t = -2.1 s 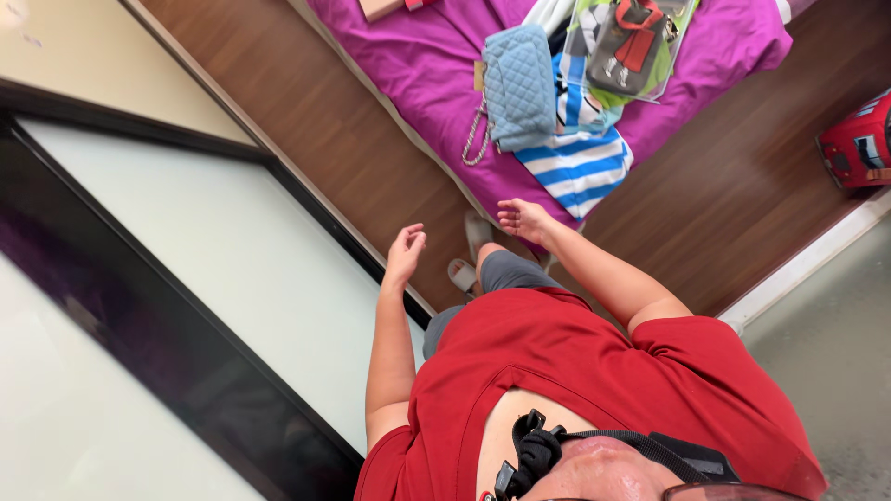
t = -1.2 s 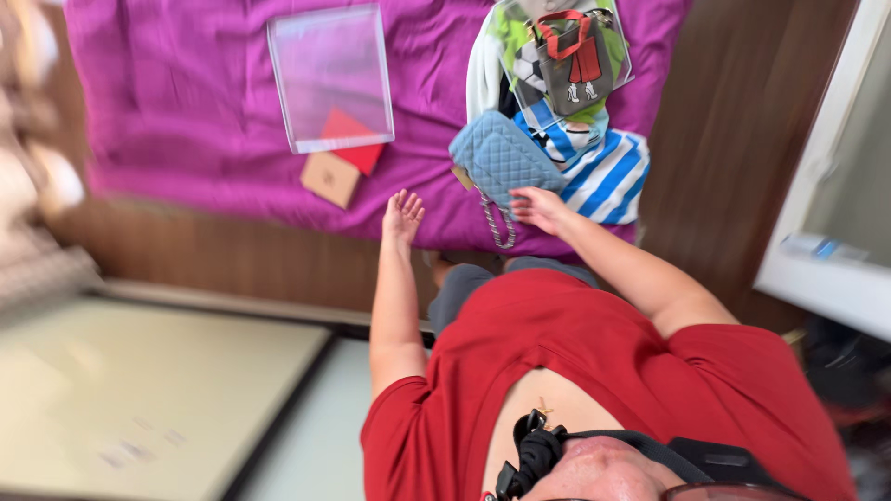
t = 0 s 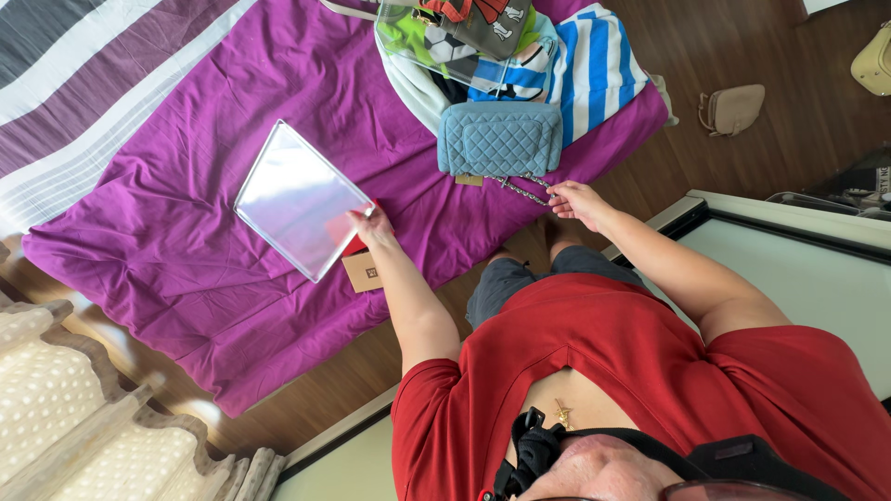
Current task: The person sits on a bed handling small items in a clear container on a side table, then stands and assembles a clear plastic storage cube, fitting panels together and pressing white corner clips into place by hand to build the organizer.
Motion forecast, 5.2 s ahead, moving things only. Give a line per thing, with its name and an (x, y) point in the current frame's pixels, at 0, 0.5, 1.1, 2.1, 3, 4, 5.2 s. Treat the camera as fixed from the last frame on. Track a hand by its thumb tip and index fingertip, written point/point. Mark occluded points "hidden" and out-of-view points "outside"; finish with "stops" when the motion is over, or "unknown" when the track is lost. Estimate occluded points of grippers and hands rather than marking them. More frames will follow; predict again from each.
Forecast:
clear square plastic panel: (303, 199) (263, 144) (707, 160) (708, 154) (743, 153) outside outside
small gray handbag with red handles: (484, 17) (484, 17) (484, 17) (463, 15) outside (861, 88) outside
left hand: (334, 205)/(345, 198) (348, 219)/(319, 204) (634, 202)/(646, 196) outside outside (890, 117)/outside outside
right hand: (556, 189)/(550, 192) (578, 171)/(569, 172) (823, 119)/(814, 103) (772, 169)/(768, 167) (795, 169)/(797, 166) (890, 101)/outside outside

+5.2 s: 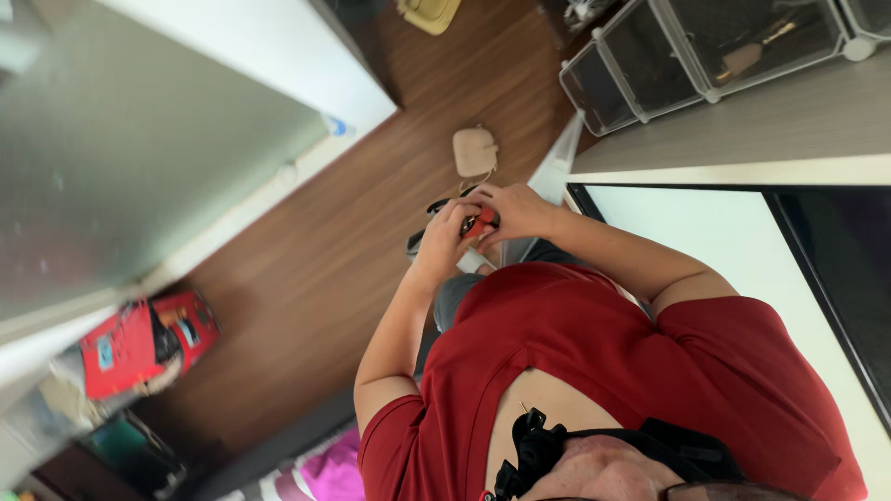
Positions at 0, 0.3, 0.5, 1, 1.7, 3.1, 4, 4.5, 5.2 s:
clear square plastic panel: (543, 188) (557, 171) (569, 156) (540, 129) (503, 110) (507, 155) (471, 56) (472, 26) (484, 0)
small gray handbag with red handles: (457, 227) (478, 148) (507, 96) (532, 55) (529, 57) (482, 117) outside outside outside
left hand: (482, 234)/(476, 214) (519, 154)/(519, 127) (528, 119)/(538, 53) outside outside outside outside outside outside
right hand: (483, 247)/(469, 203) (498, 169)/(510, 148) (516, 129)/(529, 113) (537, 71)/(551, 81) (524, 74)/(532, 83) (485, 136)/(496, 137) (530, 6)/(529, 21) outside outside

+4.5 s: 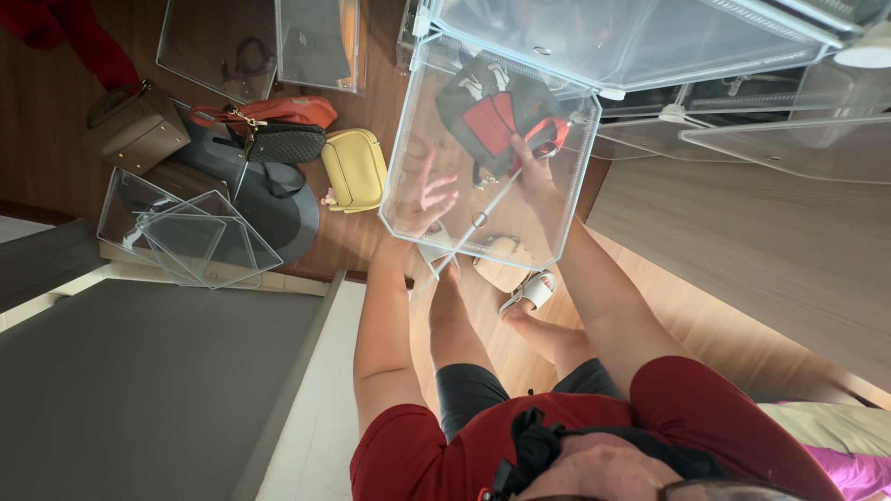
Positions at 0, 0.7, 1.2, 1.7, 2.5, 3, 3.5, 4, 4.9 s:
clear square plastic panel: (471, 232) (474, 217) (474, 206) (472, 196) (474, 194) (470, 196) (464, 186) (454, 193) (469, 271)
small gray handbag with red handles: (494, 116) (485, 77) (487, 70) (500, 26) (505, 15) (507, 15) (493, 13) (491, 15) outside
translucent cube door with ring handle: (491, 150) (489, 148) (488, 150) (483, 145) (482, 146) (483, 146) (474, 137) (474, 134) (579, 49)
left hand: (458, 201)/(434, 142) (468, 225)/(464, 179) (481, 234)/(475, 176) (462, 238)/(451, 174) (467, 240)/(459, 179) (462, 228)/(465, 183) (457, 230)/(455, 170) (452, 228)/(454, 188) (480, 275)/(500, 250)
right hand: (508, 120)/(513, 129) (514, 78)/(507, 69) (514, 71)/(513, 72) (519, 46)/(516, 40) outside (536, 12)/(525, 0) (528, 54)/(512, 63) (493, 50)/(487, 44) (535, 218)/(523, 205)

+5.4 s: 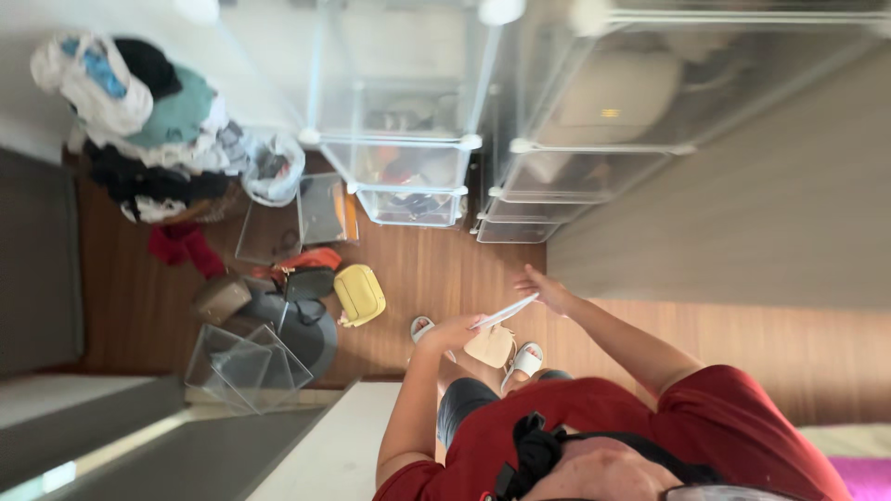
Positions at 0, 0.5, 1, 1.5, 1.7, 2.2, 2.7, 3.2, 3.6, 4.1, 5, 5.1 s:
clear square plastic panel: (494, 319) (512, 319) (567, 330) (569, 302) (559, 277) (538, 227) (531, 96) outside outside outside outside outside
left hand: (487, 328)/(497, 316) (497, 334)/(501, 319) (543, 349)/(550, 329) (526, 344)/(539, 317) (498, 323)/(507, 295) (440, 283)/(432, 246) (338, 129)/(304, 74) (229, 31)/outside (243, 47)/(230, 9) (240, 51)/(234, 16) (238, 58)/(244, 33) (239, 58)/(244, 33)
right hand: (519, 258)/(502, 273) (603, 305)/(599, 304) (614, 309)/(597, 295) (625, 278)/(612, 259) (638, 257)/(621, 253) (647, 281)/(636, 260) (659, 108)/(710, 24) outside outside outside outside outside

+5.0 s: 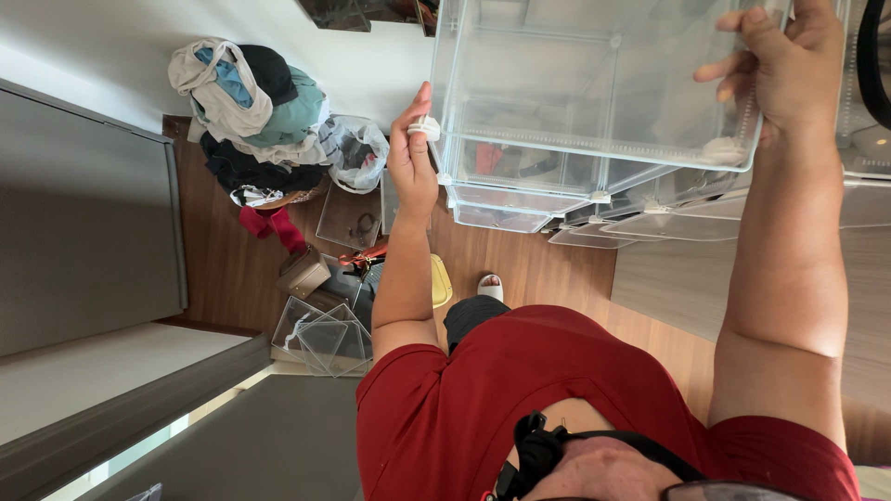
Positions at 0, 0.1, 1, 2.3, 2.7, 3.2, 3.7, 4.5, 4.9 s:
clear square plastic panel: (601, 56) (602, 55) (601, 51) (600, 40) (596, 38) (605, 51) (605, 64) stops
left hand: (418, 128)/(427, 105) (419, 129)/(426, 105) (423, 135)/(427, 100) (421, 142)/(426, 113) (375, 139)/(400, 103) outside outside outside outside
right hand: (754, 14)/outside (753, 14)/outside (746, 23)/outside (729, 35)/outside (733, 33)/outside (732, 54)/(781, 1) (725, 70)/(780, 17) (713, 76)/(772, 20) (714, 75)/(772, 22)

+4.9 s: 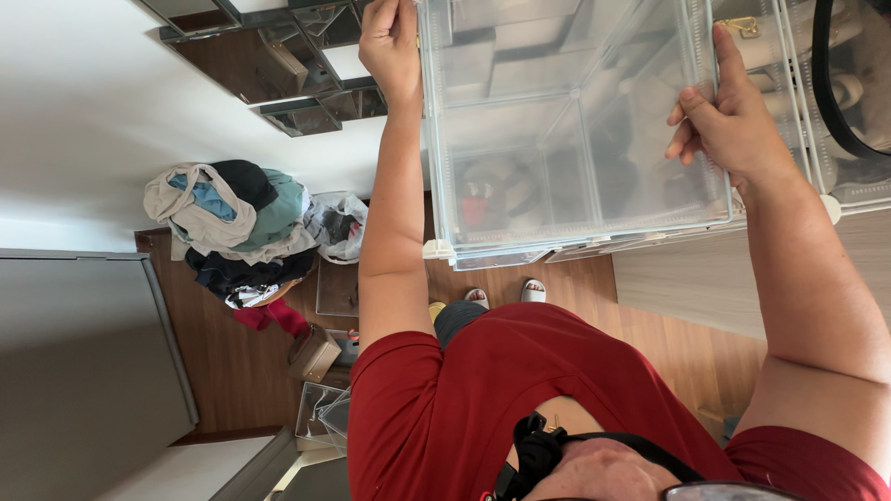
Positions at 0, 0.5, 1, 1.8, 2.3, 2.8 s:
clear square plastic panel: (576, 109) (574, 108) (564, 114) (551, 130) stops
left hand: (408, 1)/outside outside (399, 0)/outside (392, 4)/outside (313, 122)/(300, 95) (591, 294)/(588, 211)
right hand: (686, 95)/(724, 37) (681, 98)/(719, 34) (672, 104)/(717, 42) (658, 113)/(700, 58) (663, 107)/(708, 54) (660, 108)/(695, 56)

